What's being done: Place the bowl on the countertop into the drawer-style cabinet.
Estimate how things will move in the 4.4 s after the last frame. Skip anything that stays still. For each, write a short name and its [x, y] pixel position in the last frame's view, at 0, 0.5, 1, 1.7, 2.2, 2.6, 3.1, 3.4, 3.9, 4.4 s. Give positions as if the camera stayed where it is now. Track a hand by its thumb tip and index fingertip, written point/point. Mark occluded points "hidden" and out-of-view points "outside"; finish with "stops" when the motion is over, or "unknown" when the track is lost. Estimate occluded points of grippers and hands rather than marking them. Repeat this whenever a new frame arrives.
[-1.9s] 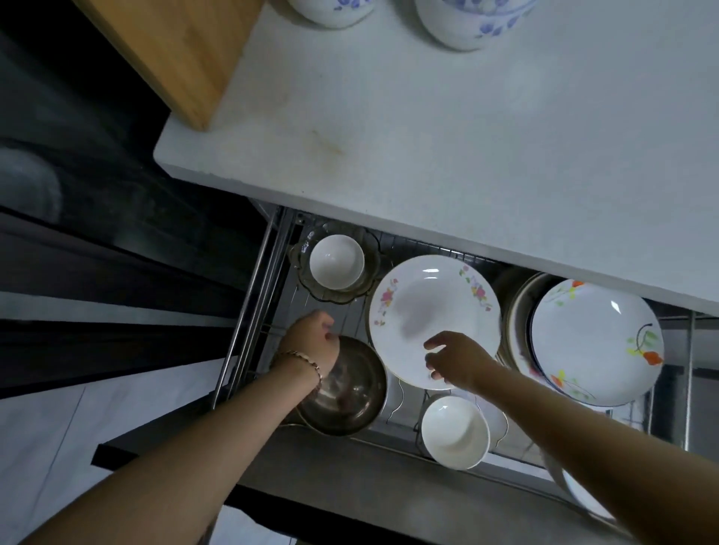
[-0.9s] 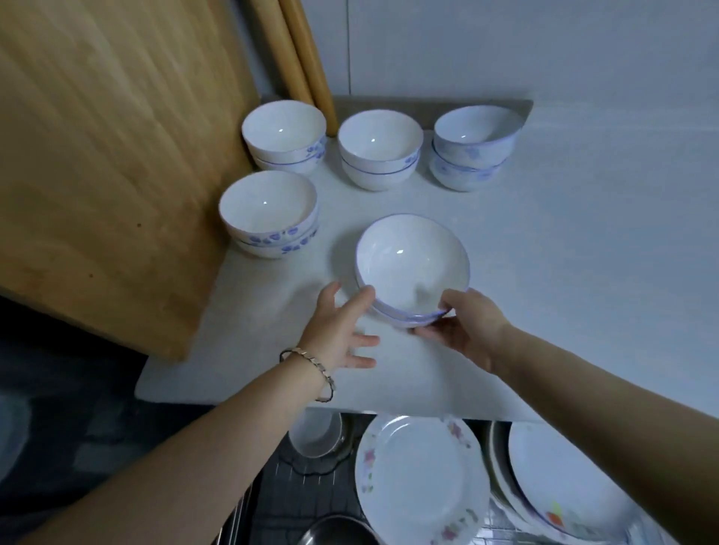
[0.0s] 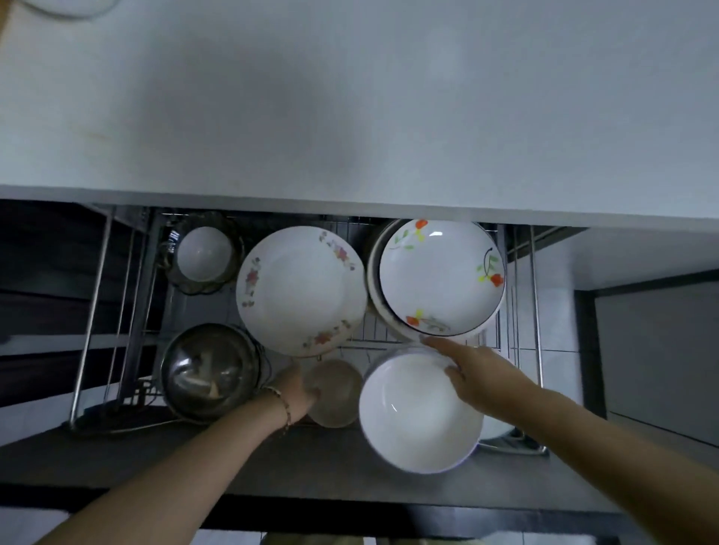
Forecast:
stack of blue-rimmed white bowls: [420, 410] [405, 408] [390, 397] [385, 392] [390, 382] stops
stack of blue floral white bowls: [67, 6] [67, 6] [67, 6] [67, 6] [67, 6] [67, 6] [127, 1] [275, 96] [527, 399] [481, 399]
small white bowl: [334, 393] [326, 395] [314, 395] [317, 394] [313, 387] stops
left hand: [322, 382]/[314, 368] [305, 373]/[308, 378] [293, 388]/[287, 376] [295, 387]/[282, 368] [197, 188]/[219, 191] [48, 52]/[58, 42] outside/[23, 19] [180, 84]/[188, 45] [474, 389]/[479, 342] [445, 396]/[445, 358]
right hand: [444, 361]/[416, 327] [416, 354]/[399, 342] [378, 352]/[370, 341] [382, 354]/[366, 340] [307, 188]/[302, 191] outside [122, 0]/outside [308, 98]/[310, 46] [598, 386]/[573, 354] [538, 380]/[524, 365]

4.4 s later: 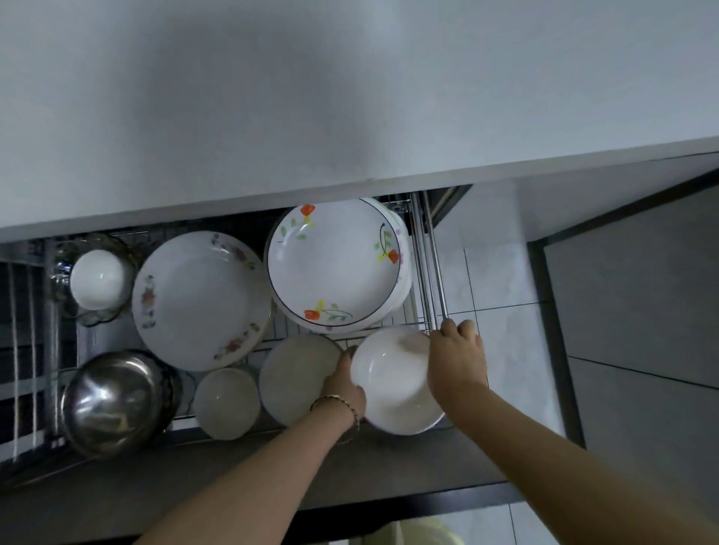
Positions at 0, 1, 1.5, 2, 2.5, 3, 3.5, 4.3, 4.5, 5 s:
stack of pale blue bowls: outside outside outside outside outside [48, 442] [73, 417] [98, 413] [99, 415] [85, 418]
left hand: [356, 384]/[359, 344] [109, 170]/[139, 171] outside outside outside [5, 461]/[8, 375] [18, 414]/[56, 373] [67, 399]/[78, 363] [65, 407]/[82, 364] [6, 364]/[25, 352]
right hand: [445, 351]/[435, 337] [205, 157]/[207, 156] outside outside [44, 66]/[33, 50] [45, 383]/[63, 327] [104, 415]/[126, 382] [134, 406]/[160, 365] [136, 408]/[156, 365] [91, 383]/[130, 365]

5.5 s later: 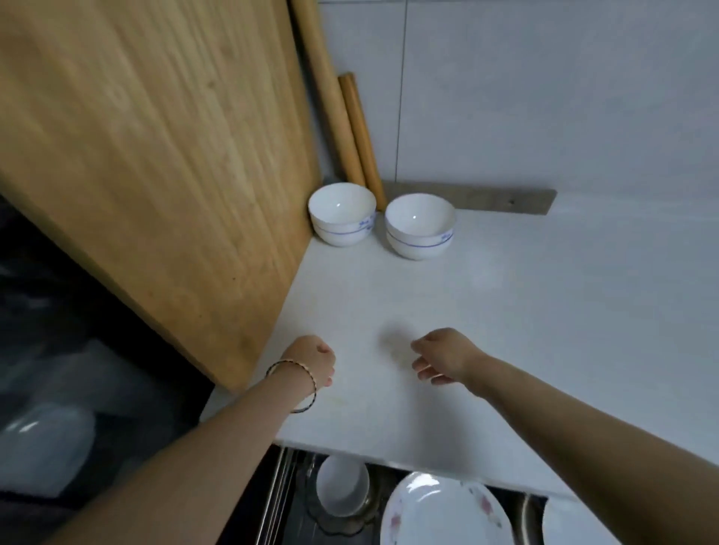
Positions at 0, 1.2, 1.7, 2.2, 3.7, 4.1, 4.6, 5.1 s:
stack of blue-rimmed white bowls: [420, 225] [495, 375] outside outside hidden hidden hidden outside
stack of blue floral white bowls: [343, 212] [343, 212] [343, 212] [343, 212] [343, 212] [345, 210] [396, 285] outside
left hand: [326, 348]/[335, 358] [451, 379]/[453, 351] outside outside [327, 287]/[331, 284] [319, 286]/[323, 285] [348, 270]/[343, 281] outside
right hand: [414, 345]/[412, 357] [535, 410]/[519, 388] outside outside [362, 230]/[369, 249] [350, 218]/[354, 225] [414, 305]/[411, 311] outside

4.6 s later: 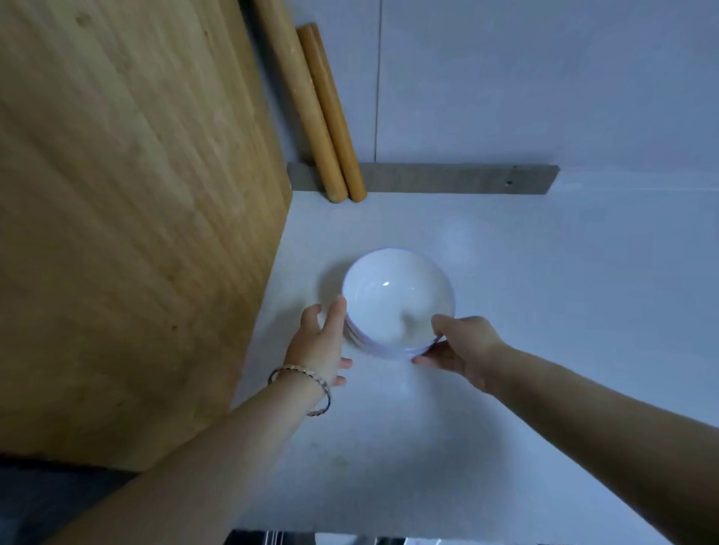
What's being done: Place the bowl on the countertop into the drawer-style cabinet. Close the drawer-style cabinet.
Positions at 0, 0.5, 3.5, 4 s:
stack of blue floral white bowls: [398, 302] outside outside hidden
cabinet drawer with wire dish rack: [359, 539] [359, 539] outside [512, 521]
left hand: [339, 297]/[332, 307] outside outside outside
right hand: [428, 331]/[424, 338] outside outside outside/[650, 534]

